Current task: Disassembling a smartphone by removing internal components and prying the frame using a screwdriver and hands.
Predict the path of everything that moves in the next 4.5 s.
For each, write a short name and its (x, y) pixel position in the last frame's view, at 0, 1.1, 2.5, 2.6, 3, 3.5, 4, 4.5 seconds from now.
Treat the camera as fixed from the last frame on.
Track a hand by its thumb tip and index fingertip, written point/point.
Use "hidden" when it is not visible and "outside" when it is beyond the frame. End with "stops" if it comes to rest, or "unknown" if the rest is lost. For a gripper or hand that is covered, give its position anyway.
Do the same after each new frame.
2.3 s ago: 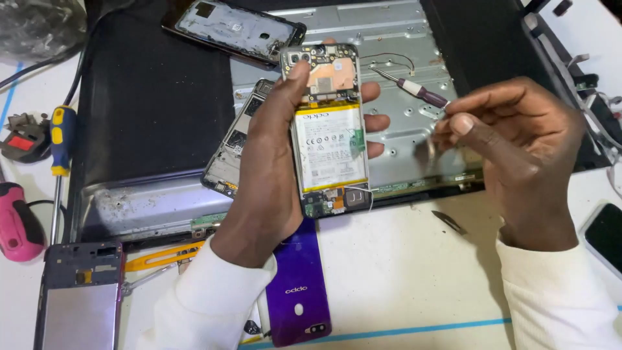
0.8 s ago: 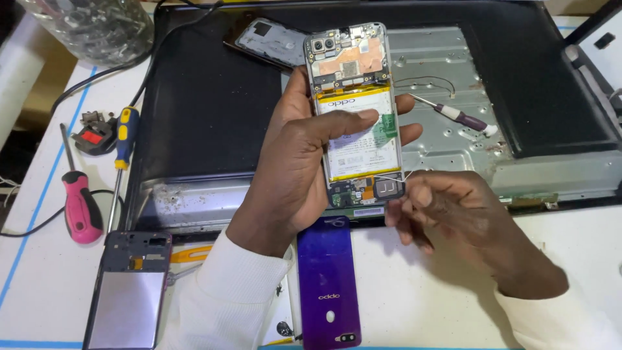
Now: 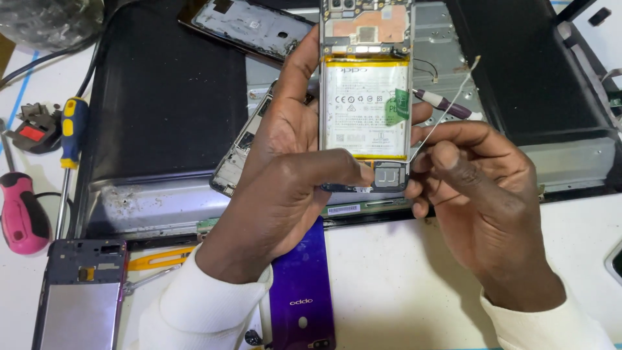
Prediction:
opened Oppo smartphone with exposed battery: (365, 86) (366, 99) (325, 74) (326, 76) (327, 79) (331, 84) stops
purple and white precision screwdriver: (434, 100) (452, 105) (500, 212) (495, 212) (504, 212) (510, 210) (517, 207) (510, 211)
left hand: (372, 175)/(337, 19) (408, 179)/(325, 30) (385, 150)/(270, 24) (400, 147)/(269, 26) (395, 151)/(269, 32) (398, 156)/(280, 36) (399, 155)/(291, 36) (395, 155)/(289, 37)
right hand: (444, 155)/(428, 142) (452, 118)/(457, 105) (449, 181)/(440, 177) (440, 179)/(439, 173) (450, 172)/(451, 173) (454, 169)/(460, 173) (468, 180)/(478, 167) (454, 160)/(459, 179)

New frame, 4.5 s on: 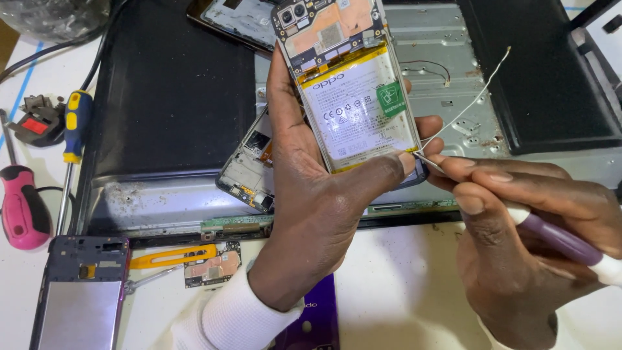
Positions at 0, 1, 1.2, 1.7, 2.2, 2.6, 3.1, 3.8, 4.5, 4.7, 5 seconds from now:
opened Oppo smartphone with exposed battery: (348, 87) (415, 121) (429, 130) (429, 135) (386, 116) (358, 103) stops
purple and white precision screwdriver: (531, 222) (570, 183) (573, 185) (558, 187) (575, 166) (539, 187) (529, 196) (504, 210) (501, 214) (514, 211) (523, 212)
left hand: (413, 161)/(304, 35) (461, 207)/(374, 60) (474, 215)/(392, 65) (458, 221)/(398, 70) (428, 173)/(359, 56) (409, 153)/(323, 45) (408, 151)/(316, 44) (410, 155)/(317, 52) (411, 161)/(321, 53) (411, 159)/(317, 53) (412, 156)/(317, 52)
right hand: (470, 167)/(474, 186) (466, 156)/(477, 147) (466, 156)/(478, 158) (457, 165)/(467, 158) (510, 167)/(497, 146) (465, 174)/(472, 167) (454, 179)/(471, 179) (435, 192)/(440, 185) (436, 193)/(438, 189) (443, 195)/(453, 186) (449, 195)/(462, 186)

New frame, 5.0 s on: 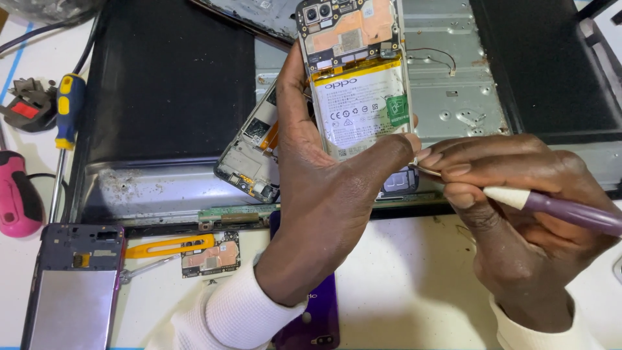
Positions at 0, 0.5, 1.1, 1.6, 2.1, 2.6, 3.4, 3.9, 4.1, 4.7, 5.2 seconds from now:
opened Oppo smartphone with exposed battery: (358, 89) (363, 88) (390, 96) (415, 117) (428, 136) (414, 150) (411, 159) (414, 166) (417, 167) (424, 169) (418, 173)
purple and white precision screwdriver: (528, 200) (552, 187) (573, 170) (606, 160) outside (610, 161) outside outside outside outside outside
left hand: (416, 142)/(318, 33) (419, 141)/(329, 25) (433, 163)/(352, 34) (455, 176)/(395, 81) (477, 185)/(429, 104) (470, 143)/(426, 101) (466, 135)/(431, 134) (475, 139)/(426, 155) (476, 148)/(400, 156) (483, 160)/(424, 151) (473, 163)/(427, 144)
right hand: (452, 183)/(466, 175) (478, 169)/(479, 168) (491, 149)/(505, 153) (525, 134)/(526, 140) (543, 127)/(556, 132) (528, 132)/(541, 137) (580, 145)/(570, 139) (532, 157)/(572, 152) (532, 157)/(568, 158) (537, 161)/(571, 164) (520, 154)/(555, 155)

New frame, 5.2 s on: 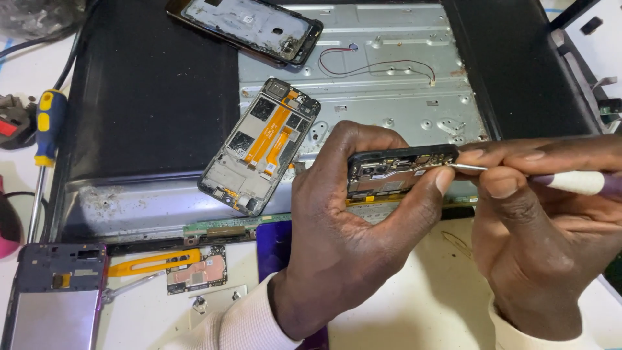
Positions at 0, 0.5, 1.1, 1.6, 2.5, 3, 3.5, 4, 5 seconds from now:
opened Oppo smartphone with exposed battery: (392, 185) (390, 186) (394, 200) (390, 197) (409, 169) (404, 175) (407, 175) (403, 171) (402, 167)
purple and white precision screwdriver: (591, 183) (586, 180) (582, 163) (507, 171) (541, 192) (500, 203) (491, 205) (475, 212) (474, 211)
left hand: (443, 174)/(400, 156) (441, 176)/(402, 161) (424, 155)/(399, 138) (425, 149)/(418, 141) (433, 152)/(439, 103) (427, 195)/(437, 130) (421, 210)/(438, 122) (405, 212)/(427, 150) (404, 204)/(424, 156)
right hand: (492, 163)/(524, 163) (485, 166)/(518, 172) (486, 153)/(518, 150) (454, 162)/(455, 130) (488, 146)/(493, 141) (440, 153)/(450, 148) (439, 156)/(444, 145) (428, 167)/(430, 152) (427, 168)/(426, 148)

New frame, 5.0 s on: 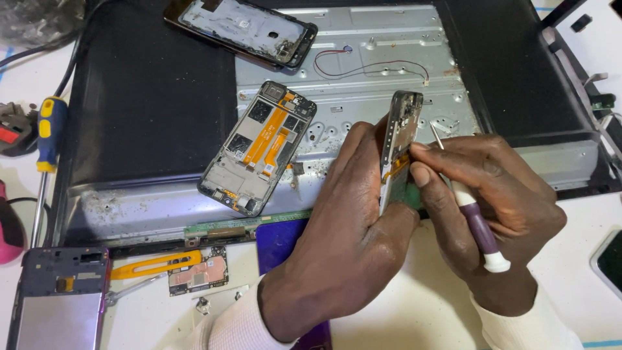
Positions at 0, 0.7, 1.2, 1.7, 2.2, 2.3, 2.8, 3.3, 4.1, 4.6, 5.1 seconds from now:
opened Oppo smartphone with exposed battery: (398, 163) (384, 157) (401, 167) (418, 167) (431, 173) (432, 172) (443, 164) (441, 164) (429, 164) (433, 163) (433, 160)
purple and white precision screwdriver: (468, 205) (466, 202) (476, 224) (490, 223) (510, 225) (513, 224) (518, 219) (522, 215) (515, 203) (523, 208) (533, 207)
left hand: (401, 199)/(419, 152) (389, 186)/(412, 112) (406, 219)/(429, 101) (427, 202)/(431, 168) (416, 151)/(454, 125) (416, 152)/(455, 123) (425, 167)/(453, 129) (422, 177)/(442, 129) (422, 193)/(426, 120) (420, 194)/(428, 116) (430, 183)/(431, 117)
right hand: (422, 165)/(421, 146) (425, 164)/(421, 139) (412, 175)/(421, 163) (423, 168)/(435, 157) (448, 166)/(452, 155) (449, 164)/(458, 156) (449, 162)/(468, 162) (442, 166)/(466, 161) (436, 169)/(463, 158) (451, 168)/(467, 157) (461, 163)/(477, 149)

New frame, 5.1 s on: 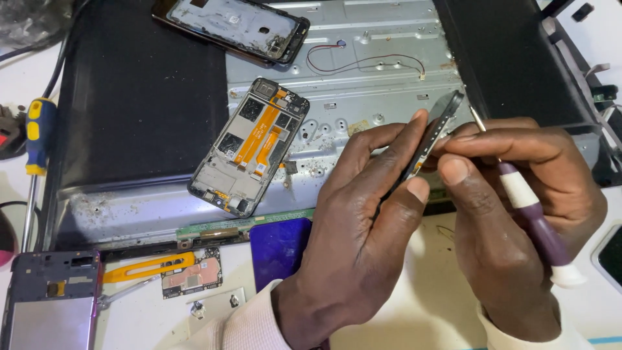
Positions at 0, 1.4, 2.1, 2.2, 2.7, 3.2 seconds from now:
opened Oppo smartphone with exposed battery: (421, 158) (440, 194) (437, 184) (435, 181) (423, 174) (426, 172)
purple and white precision screwdriver: (526, 205) (552, 167) (610, 178) (618, 180) (562, 157) (550, 163)
left hand: (417, 182)/(420, 113) (429, 170)/(470, 166) (406, 149)/(468, 137) (402, 145)/(466, 138) (393, 141)/(454, 134) (396, 146)/(451, 146)
right hand: (452, 160)/(468, 146) (462, 148)/(477, 105) (549, 126)/(498, 93) (544, 128)/(499, 97) (508, 145)/(477, 91) (472, 153)/(485, 95)

